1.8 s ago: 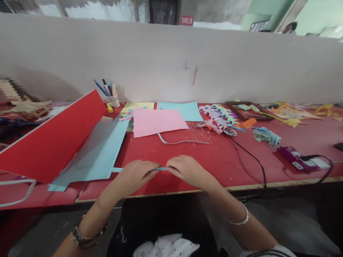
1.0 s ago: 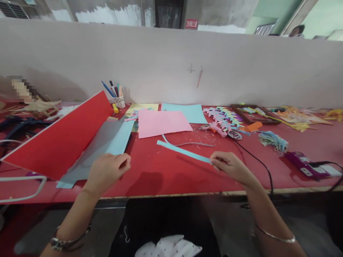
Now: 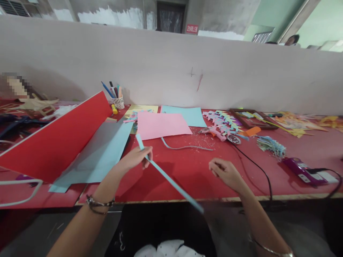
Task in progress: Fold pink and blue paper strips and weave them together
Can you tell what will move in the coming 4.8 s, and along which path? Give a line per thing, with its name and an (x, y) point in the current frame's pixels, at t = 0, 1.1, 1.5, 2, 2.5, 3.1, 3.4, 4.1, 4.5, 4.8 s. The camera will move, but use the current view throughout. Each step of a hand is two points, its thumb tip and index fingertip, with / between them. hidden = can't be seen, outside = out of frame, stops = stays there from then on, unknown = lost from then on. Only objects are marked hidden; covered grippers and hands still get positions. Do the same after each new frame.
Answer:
light blue paper strip: (166, 176) (164, 178) (162, 181) (163, 180) (164, 181) (166, 181) (167, 182) (172, 183) (169, 183) (162, 184)
left hand: (155, 146)/(151, 160) (176, 143)/(169, 151) (169, 138)/(168, 142) (168, 139)/(169, 140) (169, 141)/(168, 141) (168, 140)/(167, 143) (168, 141)/(166, 142) (168, 143)/(168, 141) (166, 141)/(166, 145) (167, 141)/(166, 146)
right hand: (208, 164)/(211, 172) (170, 137)/(173, 140) (167, 142)/(170, 144) stops

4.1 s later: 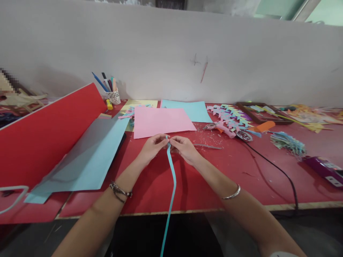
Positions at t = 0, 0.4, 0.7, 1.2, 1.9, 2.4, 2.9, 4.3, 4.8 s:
light blue paper strip: (174, 189) (171, 189) (162, 191) (170, 190) (174, 191) (165, 191) (161, 190) (165, 182) (167, 179)
left hand: (169, 141)/(169, 139) (167, 139)/(166, 143) (168, 139)/(166, 145) (167, 136)/(165, 145) (167, 135)/(163, 145) (167, 134)/(165, 145) (166, 134)/(162, 146) (170, 135)/(169, 149) (165, 133)/(163, 147)
right hand: (166, 140)/(169, 143) (166, 140)/(169, 144) (168, 139)/(170, 144) (165, 138)/(168, 145) (165, 138)/(168, 147) (167, 138)/(170, 146) (170, 139)/(170, 145) (171, 135)/(173, 145) (167, 138)/(170, 147)

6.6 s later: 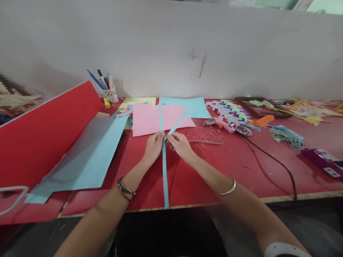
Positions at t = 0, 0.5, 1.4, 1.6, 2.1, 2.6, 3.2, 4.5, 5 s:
light blue paper strip: (164, 153) (164, 150) (164, 146) (166, 143) (166, 141) (166, 140) (168, 136) (174, 129) (174, 126)
right hand: (167, 136)/(169, 143) (168, 133)/(170, 141) (167, 133)/(170, 144) (169, 130)/(173, 141) (169, 134)/(173, 142) (167, 133)/(171, 141) (168, 132)/(171, 139) (172, 131)/(175, 140) (168, 134)/(171, 142)

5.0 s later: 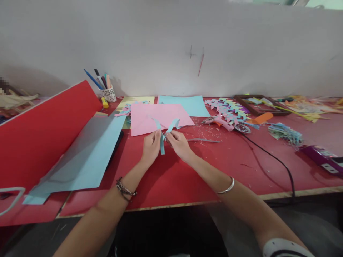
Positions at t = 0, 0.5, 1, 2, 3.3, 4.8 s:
light blue paper strip: (173, 125) (171, 120) (176, 118) (174, 117) (161, 127) (164, 160)
light blue paper strip: (155, 121) (154, 120) (152, 119) (151, 119) (148, 131) (148, 131)
left hand: (161, 130)/(159, 143) (164, 132)/(162, 144) (165, 133)/(164, 145) (160, 129)/(157, 141) (162, 134)/(159, 144) (157, 160)/(157, 158)
right hand: (167, 133)/(170, 141) (166, 133)/(169, 140) (167, 131)/(171, 139) (166, 134)/(169, 142) (172, 133)/(170, 125) (170, 161)/(171, 170)

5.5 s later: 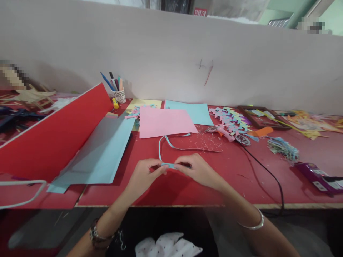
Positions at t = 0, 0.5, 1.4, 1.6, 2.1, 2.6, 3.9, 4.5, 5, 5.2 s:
light blue paper strip: (170, 166) (204, 165) (194, 150) (188, 142) (182, 135) (172, 138) (175, 136) stops
light blue paper strip: (160, 143) (160, 143) (160, 143) (160, 143) (160, 143) (156, 137) (145, 135) stops
pink paper sheet: (166, 121) (166, 121) (163, 122) (162, 121) (161, 119) (188, 74) (178, 185) (176, 183) (178, 180) (176, 174)
left hand: (167, 165)/(165, 175) (168, 178)/(173, 165) (197, 194)/(197, 176) (186, 182)/(188, 167) (176, 171)/(178, 159) (171, 157)/(173, 146) (133, 194)/(140, 179) (146, 230)/(163, 200) (147, 181)/(154, 178) (154, 171)/(159, 161)
right hand: (173, 166)/(173, 172) (183, 132)/(174, 128) (174, 124)/(188, 115) (174, 124)/(187, 114) (184, 120)/(187, 113) (211, 82)/(212, 62) (230, 181)/(226, 178) (201, 210)/(186, 191) (194, 177)/(199, 182) (190, 167)/(191, 169)

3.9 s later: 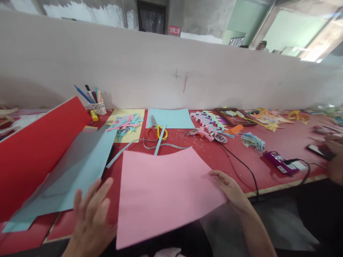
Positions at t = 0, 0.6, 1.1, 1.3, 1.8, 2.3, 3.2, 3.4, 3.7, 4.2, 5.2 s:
pink paper sheet: (163, 191) (162, 189) (162, 185) (160, 179) (160, 174) (161, 172) (159, 172) (159, 171) (160, 173) (158, 174) (156, 174)
left hand: (116, 210)/(121, 192) (134, 248)/(150, 210) (131, 193)/(140, 189) (138, 181)/(144, 170) (164, 199)/(166, 179) (141, 169)/(139, 170) (138, 173)/(135, 186) (137, 172)/(131, 187) (136, 174)/(131, 189) (135, 174)/(129, 191) (126, 172)/(123, 169)
right hand: (211, 178)/(208, 176) (189, 212)/(174, 196) (179, 180)/(184, 184) (175, 171)/(177, 173) (172, 167)/(171, 165) (174, 163)/(176, 167) (155, 163)/(160, 170) (155, 162)/(161, 170) (155, 165)/(161, 171) (154, 166)/(156, 171) (160, 165)/(165, 171)

